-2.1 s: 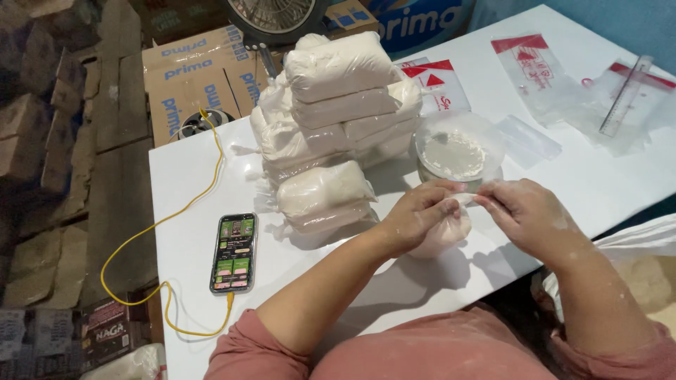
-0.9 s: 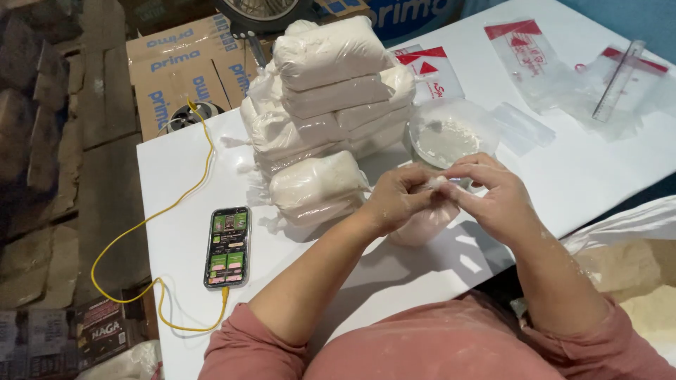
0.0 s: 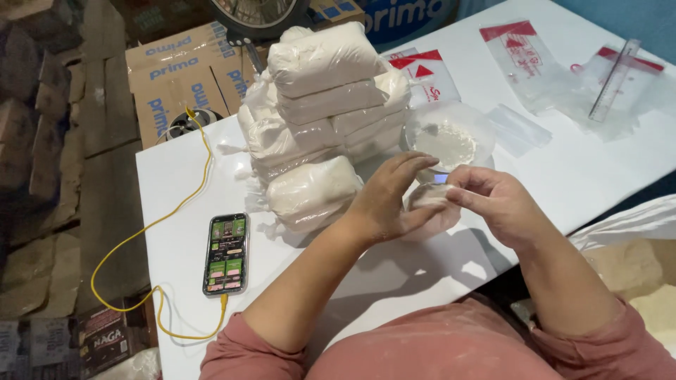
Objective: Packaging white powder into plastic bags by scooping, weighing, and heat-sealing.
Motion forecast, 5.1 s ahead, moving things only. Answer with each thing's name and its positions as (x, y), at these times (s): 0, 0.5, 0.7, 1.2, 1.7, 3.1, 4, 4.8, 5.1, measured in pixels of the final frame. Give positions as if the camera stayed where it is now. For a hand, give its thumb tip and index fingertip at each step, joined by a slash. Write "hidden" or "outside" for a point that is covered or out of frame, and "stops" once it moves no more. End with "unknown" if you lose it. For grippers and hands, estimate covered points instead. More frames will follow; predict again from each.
clear plastic bag of white powder: (433, 214) (437, 218) (437, 221) (432, 228) (425, 228) (430, 227) (432, 222) (434, 228) (420, 227)
left hand: (440, 202)/(437, 170) (445, 199)/(460, 201) (444, 198)/(456, 200) (444, 214)/(459, 211) (435, 201)/(445, 206) (445, 214)/(444, 195) (446, 202)/(433, 190) (430, 208)/(432, 206) (419, 197)/(421, 195)
right hand: (442, 190)/(444, 195) (462, 182)/(459, 193) (466, 183)/(466, 198) (468, 190)/(472, 208) (463, 199)/(469, 213) (447, 201)/(451, 201) (444, 196)/(446, 188) (443, 209)/(448, 203) (436, 210)/(444, 211)

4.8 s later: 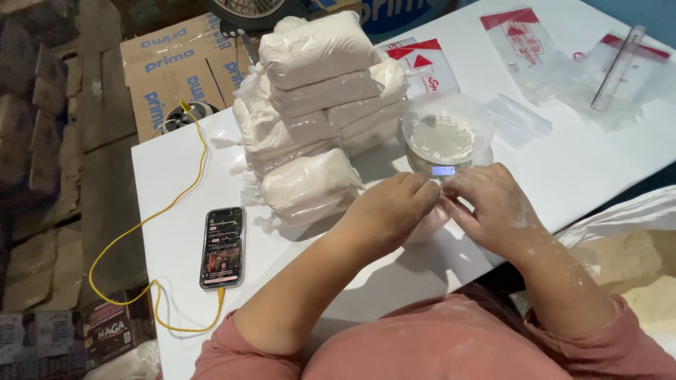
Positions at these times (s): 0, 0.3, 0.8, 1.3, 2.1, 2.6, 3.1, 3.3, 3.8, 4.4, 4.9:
clear plastic bag of white powder: (429, 222) (415, 221) (416, 219) (427, 218) (437, 222) (439, 215) (439, 227) (438, 227) (437, 235) (447, 237) (438, 217)
left hand: (425, 202)/(426, 199) (414, 191)/(416, 188) (438, 187)/(441, 165) (445, 187)/(456, 193) (454, 201)/(458, 211) (446, 192)/(453, 192) (437, 211)/(447, 208) (445, 211)/(439, 208) (452, 215)/(459, 223) (456, 225)/(464, 226) (444, 207)/(446, 199)
right hand: (438, 202)/(443, 196) (431, 203)/(439, 204) (438, 204)/(432, 192) (446, 186)/(447, 182) (479, 178)/(481, 178) (453, 216)/(490, 160) (449, 205)/(431, 189) (449, 212)/(436, 180) (466, 210)/(472, 210) (470, 210)/(466, 212) (460, 196)/(462, 195)

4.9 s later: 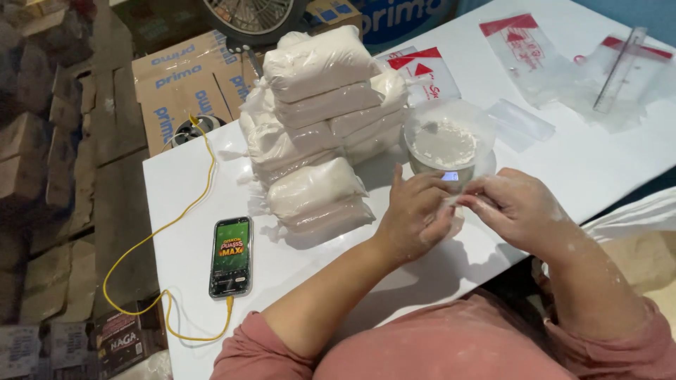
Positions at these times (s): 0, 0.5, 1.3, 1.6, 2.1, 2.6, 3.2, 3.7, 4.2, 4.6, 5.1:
clear plastic bag of white powder: (444, 224) (438, 223) (425, 226) (426, 227) (428, 223) (421, 225) (419, 227) (419, 227) (411, 226) (415, 234) (410, 240)
left hand: (449, 214)/(451, 206) (438, 201)/(445, 203) (439, 199)/(445, 198) (431, 183)/(434, 185) (442, 208)/(443, 196) (434, 195)/(436, 190) (437, 201)/(419, 190) (425, 209)/(414, 198) (419, 198)/(405, 194) (426, 209)/(394, 208) (417, 205)/(401, 203)
right hand: (465, 203)/(467, 202) (475, 187)/(455, 175) (451, 195)/(451, 191) (446, 198)/(442, 190) (454, 196)/(451, 198) (439, 185)/(439, 174) (427, 200)/(433, 197) (433, 214)/(443, 212) (422, 206)/(432, 207) (435, 220)/(451, 225) (423, 225)/(430, 221)

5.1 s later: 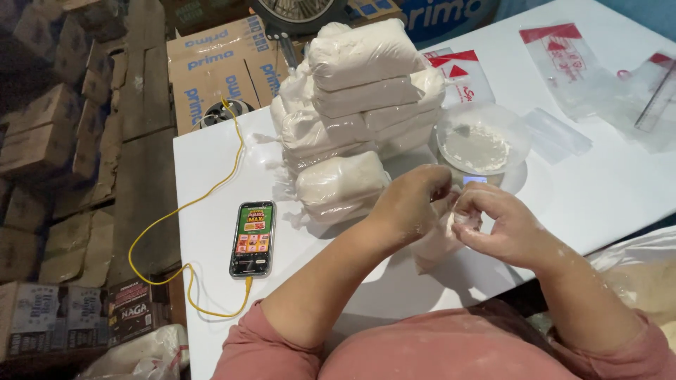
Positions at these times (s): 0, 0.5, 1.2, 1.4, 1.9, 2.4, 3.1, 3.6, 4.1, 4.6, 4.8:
clear plastic bag of white powder: (440, 239) (441, 241) (444, 239) (444, 241) (444, 241) (446, 239) (453, 245) (445, 249) (446, 246) stops
left hand: (452, 204)/(436, 201) (461, 190)/(455, 189) (464, 202)/(461, 193) (468, 200)/(465, 194) (464, 191)/(463, 189) (462, 216)/(469, 202) (475, 216)/(468, 207) (470, 214)/(477, 182) (464, 206)/(459, 134) (465, 211)/(464, 140) (470, 207)/(460, 142)
right hand: (456, 225)/(463, 221) (452, 220)/(461, 213) (471, 221)/(468, 216) (476, 219)/(471, 210) (465, 226)/(464, 219) (472, 214)/(469, 206) (478, 218)/(476, 207) (474, 216)/(475, 209) (470, 207)/(470, 204) stops

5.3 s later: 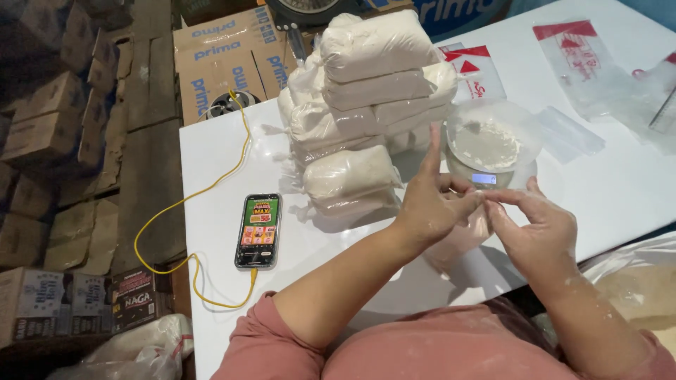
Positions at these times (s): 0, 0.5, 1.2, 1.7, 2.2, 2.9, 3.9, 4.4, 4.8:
clear plastic bag of white powder: (458, 237) (467, 222) (472, 221) (469, 222) (480, 220) (481, 215) (492, 213) stops
left hand: (479, 195)/(430, 123) (474, 183)/(429, 147) (488, 190)/(430, 123) (469, 195)/(443, 129) (486, 207)/(499, 194) (486, 206)/(486, 201) (494, 208)/(498, 194) (491, 212)/(483, 208) (505, 212)/(489, 219)
right hand: (489, 202)/(486, 193) (481, 191)/(485, 186) (480, 206)/(487, 191) (478, 209)/(482, 204) (499, 204)/(502, 203) (495, 201)/(513, 211) (510, 198)/(505, 206) (497, 210)/(519, 221) (514, 194)/(523, 230)

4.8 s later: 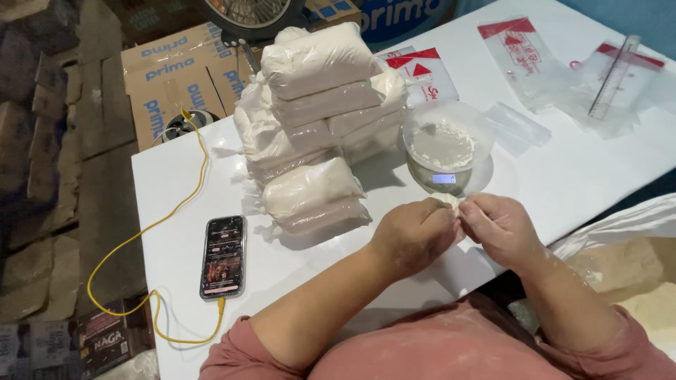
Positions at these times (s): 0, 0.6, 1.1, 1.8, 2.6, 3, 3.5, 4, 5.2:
clear plastic bag of white powder: (445, 225) (448, 225) (442, 225) (444, 227) (435, 217) (434, 213) (439, 208) (439, 203) (417, 184)
left hand: (456, 220)/(442, 229) (455, 217)/(444, 218) (443, 222)/(447, 215) (451, 225)/(445, 212) (448, 238)/(438, 183) (436, 237)/(430, 193) (450, 246)/(430, 189) (439, 221)/(421, 190) (410, 158)/(390, 150)
right hand: (463, 201)/(475, 235) (460, 195)/(469, 226) (461, 218)/(466, 218) (458, 210)/(455, 224) (459, 195)/(449, 210) (409, 231)/(427, 186) (435, 191)/(459, 178) (445, 196)/(444, 195) (453, 168)/(433, 176)

